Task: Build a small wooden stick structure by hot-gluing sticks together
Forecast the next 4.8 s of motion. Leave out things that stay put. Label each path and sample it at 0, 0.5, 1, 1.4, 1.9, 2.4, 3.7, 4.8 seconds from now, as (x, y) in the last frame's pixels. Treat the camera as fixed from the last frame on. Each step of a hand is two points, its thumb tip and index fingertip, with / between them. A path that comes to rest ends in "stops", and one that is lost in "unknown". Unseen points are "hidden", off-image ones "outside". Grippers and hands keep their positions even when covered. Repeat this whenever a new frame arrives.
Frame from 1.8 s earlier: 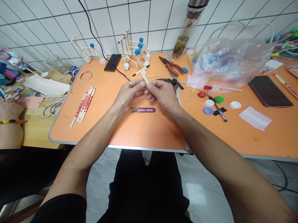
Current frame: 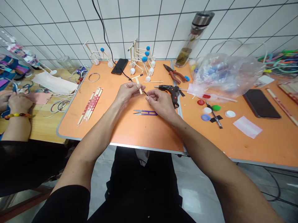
T-shaped wooden stick piece with black tips: (138, 84) (144, 87) (142, 85) (128, 83) (127, 83) (142, 87) (140, 97) (133, 104)
left hand: (145, 82)/(141, 87) (151, 86)/(147, 91) (148, 82)/(145, 87) (131, 81)/(130, 83) (131, 83)/(129, 84) (147, 86)/(145, 89) (140, 89)/(137, 86) (124, 98)/(125, 94)
right hand: (146, 98)/(145, 96) (144, 99)/(146, 100) (144, 99)/(145, 99) (148, 99)/(145, 101) (147, 102)/(144, 103) (146, 99)/(145, 99) (145, 105)/(147, 108) (150, 100)/(148, 101)

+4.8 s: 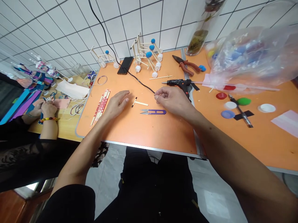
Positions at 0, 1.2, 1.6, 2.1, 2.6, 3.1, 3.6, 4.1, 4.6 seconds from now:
left hand: (129, 98)/(131, 93) (139, 117)/(140, 103) (134, 116)/(135, 100) (136, 117)/(137, 102) (137, 117)/(137, 102) (138, 117)/(138, 102) (138, 117)/(138, 102) (137, 117)/(137, 103) (134, 114)/(135, 100)
right hand: (156, 98)/(155, 99) (154, 105)/(147, 104) (153, 107)/(146, 105) (153, 108)/(147, 106) (152, 109)/(147, 107) (152, 109)/(148, 107) (153, 109)/(148, 107) (152, 109)/(147, 107) (154, 107)/(148, 107)

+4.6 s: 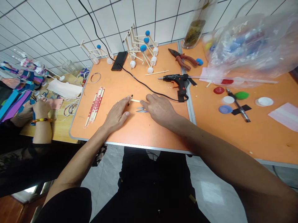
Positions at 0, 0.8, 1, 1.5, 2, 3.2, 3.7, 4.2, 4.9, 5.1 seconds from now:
thin wooden stick: (156, 73) (156, 73) (156, 73) (156, 73) (156, 73) (156, 73) (156, 73) (156, 73) (154, 74) (147, 72)
left hand: (130, 113)/(131, 98) (113, 103)/(115, 104) (113, 85)/(112, 93) (113, 75)/(111, 88) (122, 77)/(119, 90) (123, 79)/(119, 92) stops
right hand: (151, 105)/(144, 105) (155, 96)/(149, 97) (164, 85)/(154, 82) (188, 66)/(176, 68) (181, 76)/(173, 77) (171, 77)/(165, 77) (171, 64)/(165, 67) (162, 71)/(159, 71) (163, 69)/(162, 72) (157, 71)/(154, 73)

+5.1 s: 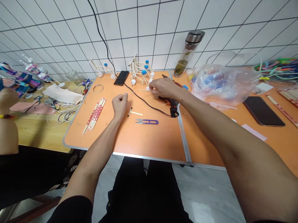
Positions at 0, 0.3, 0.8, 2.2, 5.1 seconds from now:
thin wooden stick: (148, 90) (136, 96) (133, 108) hidden hidden
left hand: (126, 94)/(123, 104) (136, 97)/(135, 97) (139, 106)/(132, 113) unknown
right hand: (155, 91)/(152, 91) (139, 102)/(139, 102) (133, 101)/(134, 100) (147, 116)/(142, 115) (149, 118)/(141, 118)

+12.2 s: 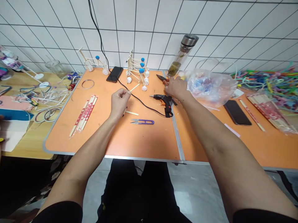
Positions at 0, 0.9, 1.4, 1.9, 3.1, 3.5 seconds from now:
thin wooden stick: (132, 90) (135, 88) (134, 91) (143, 94) (142, 97) (145, 98)
red-handled pliers: (165, 81) (150, 98) (146, 99) (146, 102) (145, 103) (146, 104)
left hand: (129, 92)/(129, 97) (134, 92)/(133, 95) (134, 93)/(134, 96) (139, 98)/(139, 102) (141, 103)/(139, 105) (141, 103)/(140, 106)
right hand: (166, 84)/(171, 81) (151, 105)/(146, 107) (148, 110)/(146, 99) (149, 112)/(145, 99) (151, 113)/(146, 106) (150, 112)/(150, 113)

